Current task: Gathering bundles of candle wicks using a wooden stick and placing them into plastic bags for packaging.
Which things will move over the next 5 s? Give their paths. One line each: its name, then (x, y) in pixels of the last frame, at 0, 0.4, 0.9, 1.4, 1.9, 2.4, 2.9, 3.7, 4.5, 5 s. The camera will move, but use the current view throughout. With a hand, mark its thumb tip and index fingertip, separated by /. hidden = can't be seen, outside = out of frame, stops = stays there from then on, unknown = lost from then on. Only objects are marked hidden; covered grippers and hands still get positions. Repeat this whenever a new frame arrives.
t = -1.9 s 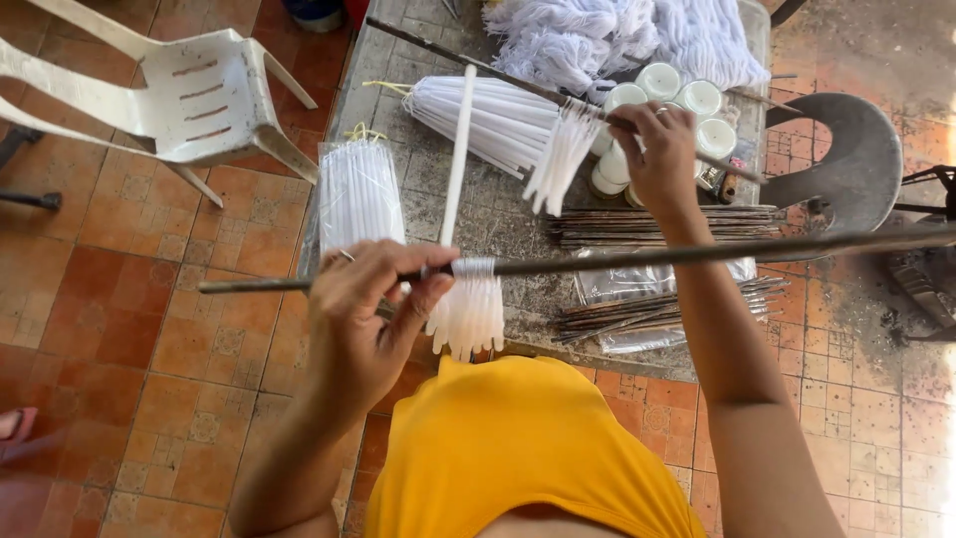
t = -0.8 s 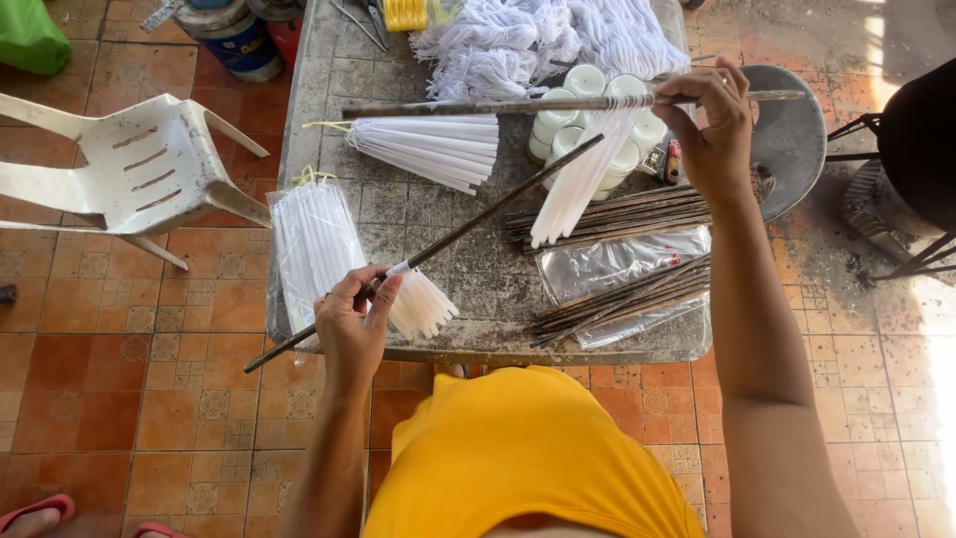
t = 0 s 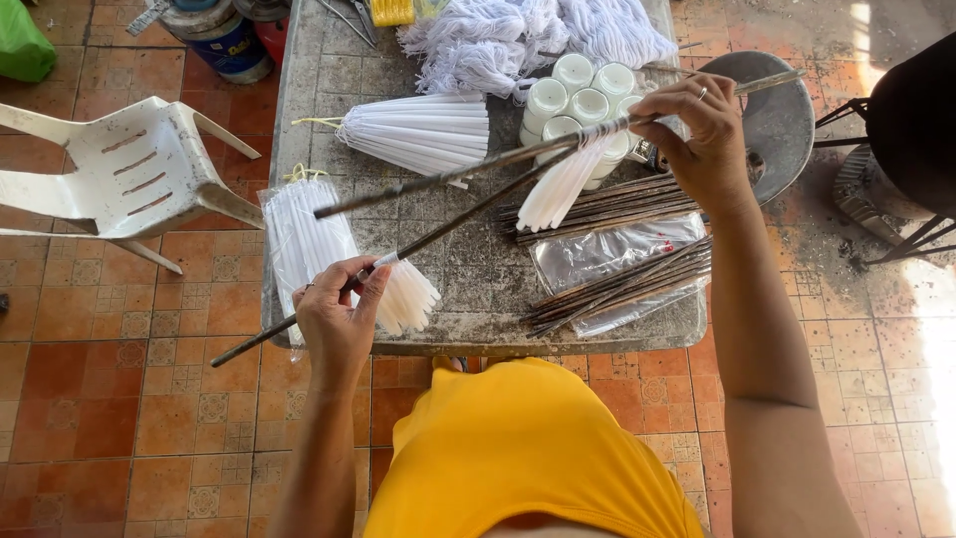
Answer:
wooden stick with a large bunch of white candles: (397, 260) (427, 256) (465, 251) (454, 241) (418, 172) (450, 294) (449, 307) (473, 256) (473, 256) hidden
wooden stick with a small bunch of white candles: (583, 138) (584, 165) (595, 235) (639, 287) hidden hidden hidden hidden hidden hidden
left hand: (388, 273)/(375, 263) (404, 269)/(403, 266) (449, 275)/(442, 276) (447, 273)/(441, 269) (407, 176)/(405, 160) (455, 309)/(456, 298) (442, 329)/(442, 323) (620, 286)/(627, 289) (882, 268)/(890, 268) outside
right hand: (629, 120)/(635, 112) (635, 154)/(624, 136) (627, 236)/(622, 228) (676, 280)/(670, 279) (646, 310)/(670, 292) (600, 315)/(628, 297) (594, 319)/(627, 314) (690, 393)/(704, 385) (864, 428)/(858, 427) (849, 364)/(843, 367)

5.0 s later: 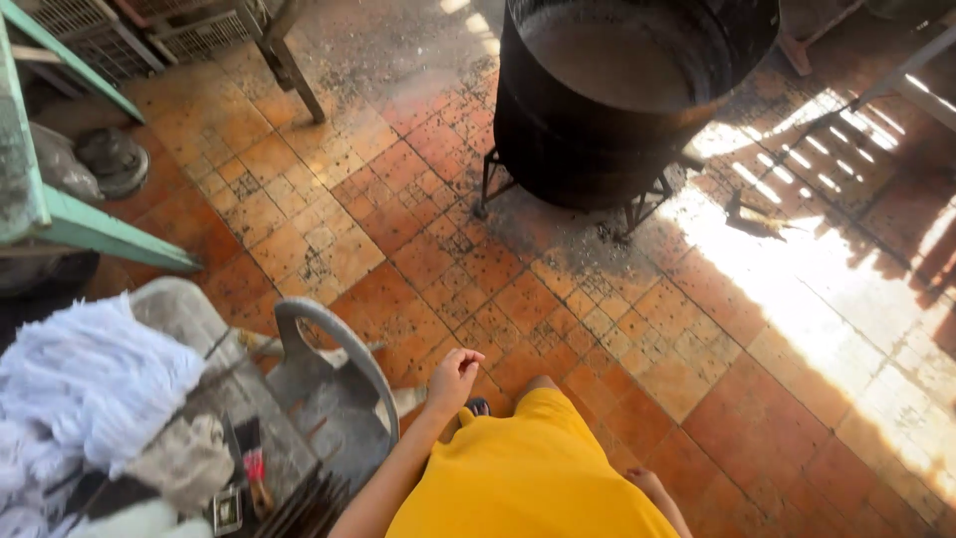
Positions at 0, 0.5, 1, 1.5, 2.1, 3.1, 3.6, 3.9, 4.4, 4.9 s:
left hand: (477, 366)/(482, 362) (444, 175)/(447, 170) (346, 2)/outside outside outside outside outside outside outside outside
right hand: (622, 475)/(625, 469) (566, 134)/(559, 135) outside outside outside outside outside outside outside outside

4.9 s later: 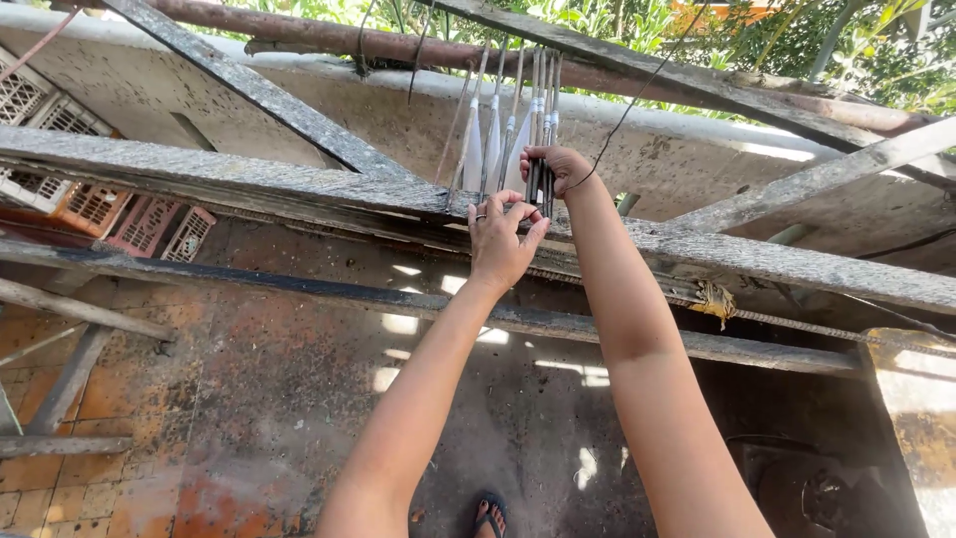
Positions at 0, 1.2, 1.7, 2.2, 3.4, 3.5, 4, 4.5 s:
bundle of wooden sticks with hanging candles: (544, 127) (858, 286) outside outside outside outside hidden hidden
left hand: (545, 219)/(534, 223) (315, 456)/(318, 429) outside outside unknown
right hand: (520, 147)/(522, 156) (891, 345)/(904, 385) unknown

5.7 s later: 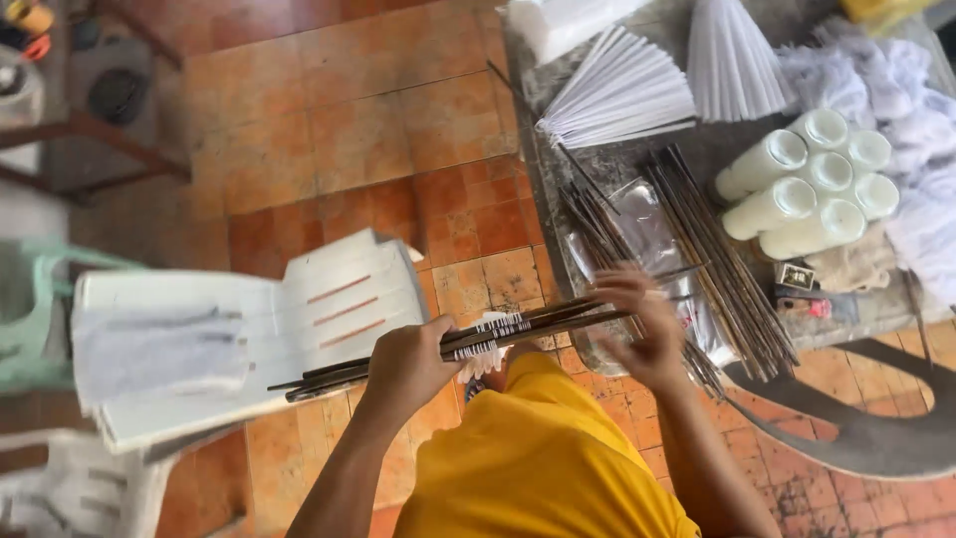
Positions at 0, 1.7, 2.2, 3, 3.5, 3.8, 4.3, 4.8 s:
wooden stick with a large bunch of white candles: (590, 108) (864, 134) (780, 111) (657, 77) outside outside outside outside
bundle of wooden sticks with hanging candles: (485, 336) outside (627, 9) outside stops
left hand: (467, 358)/(451, 346) outside outside outside outside outside outside outside
right hand: (583, 339)/(588, 298) (873, 45)/(894, 41) unknown

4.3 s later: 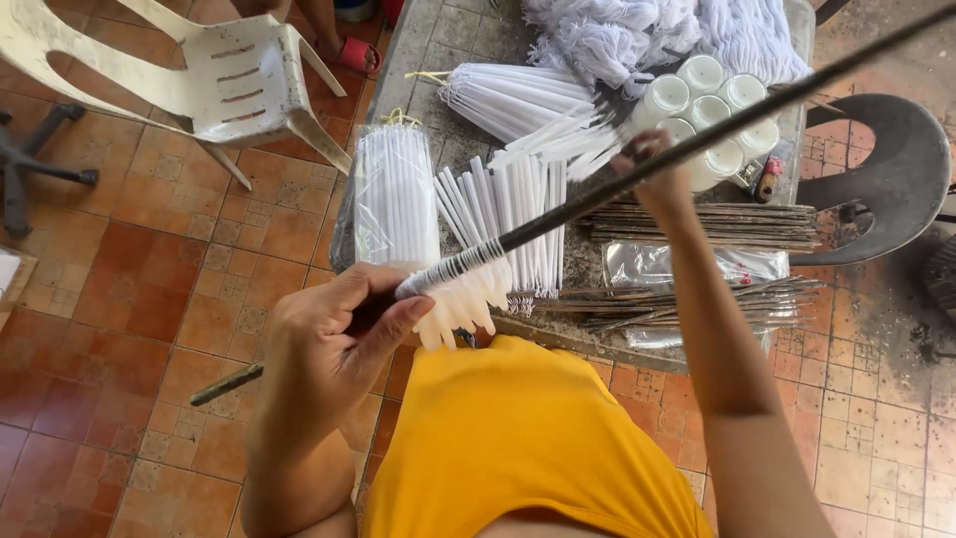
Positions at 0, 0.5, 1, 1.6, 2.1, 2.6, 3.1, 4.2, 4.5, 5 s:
wooden stick with a large bunch of white candles: (478, 262) (500, 237) (509, 182) (579, 168) (581, 180) (556, 174) (519, 265) (517, 280) (570, 267) (562, 219)
wooden stick with a few white candles: (597, 127) (737, 117) (759, 167) (626, 221) (605, 232) (599, 247) (651, 251) (709, 206) (575, 269) (657, 293)
left hand: (423, 310)/(420, 292) (470, 270)/(459, 285) (507, 221)/(506, 231) (599, 266)/(564, 214) (582, 257)/(561, 222) (567, 250)/(541, 217) (503, 284)/(499, 300) (486, 287)/(482, 301) (557, 284)/(550, 290) (557, 220)/(540, 249)
right hand: (615, 161)/(631, 149) (740, 154)/(755, 149) (765, 201)/(776, 200) (655, 251)/(650, 235) (628, 258)/(625, 240) (628, 267)/(624, 262) (718, 189)/(718, 201) (727, 167)/(743, 186) (593, 263)/(573, 237) (671, 301)/(653, 290)

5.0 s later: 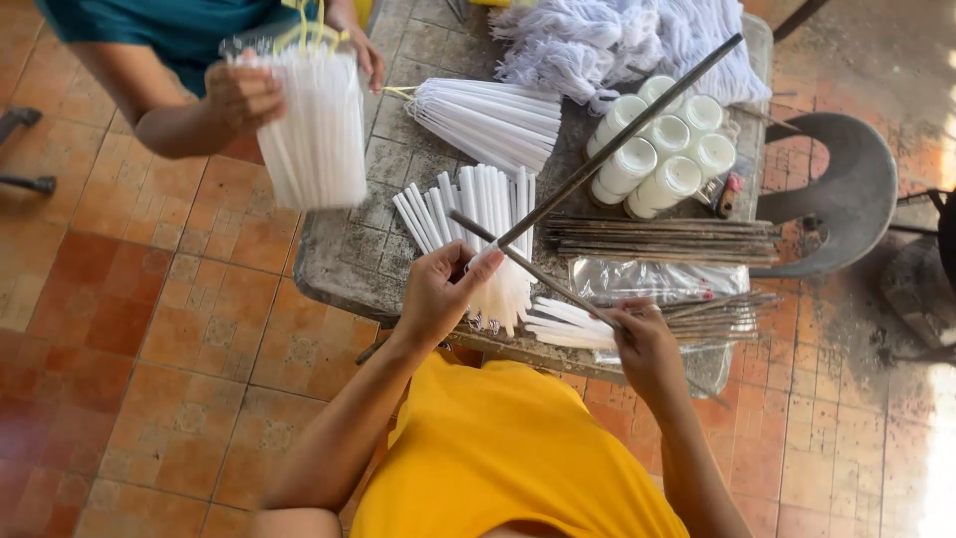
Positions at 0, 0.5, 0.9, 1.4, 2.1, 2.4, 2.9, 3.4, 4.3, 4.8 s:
wooden stick with a large bunch of white candles: (500, 251) (457, 188) (445, 219) (378, 231) (371, 163) (398, 202) (402, 212) (413, 208) (423, 207) (423, 207)
wooden stick with a few white candles: (605, 318) (665, 322) (649, 303) (594, 290) (501, 259) (497, 256) (504, 257) (518, 257) (681, 256) (766, 94)
left hand: (495, 253)/(481, 281) (450, 198)/(438, 232) (442, 220)/(417, 233) (377, 213)/(346, 231) (372, 178)/(353, 185) (403, 223)/(383, 220) (349, 191)/(324, 172) (376, 196)/(357, 169) (667, 283)/(662, 265) (800, 56)/(796, 56)
right hand: (618, 326)/(601, 315) (671, 339)/(654, 337) (640, 316)/(640, 300) (586, 301)/(595, 288) (497, 271)/(505, 255) (492, 266)/(502, 252) (500, 268)/(509, 255) (514, 267)/(522, 252) (690, 267)/(685, 252) (778, 96)/(792, 82)

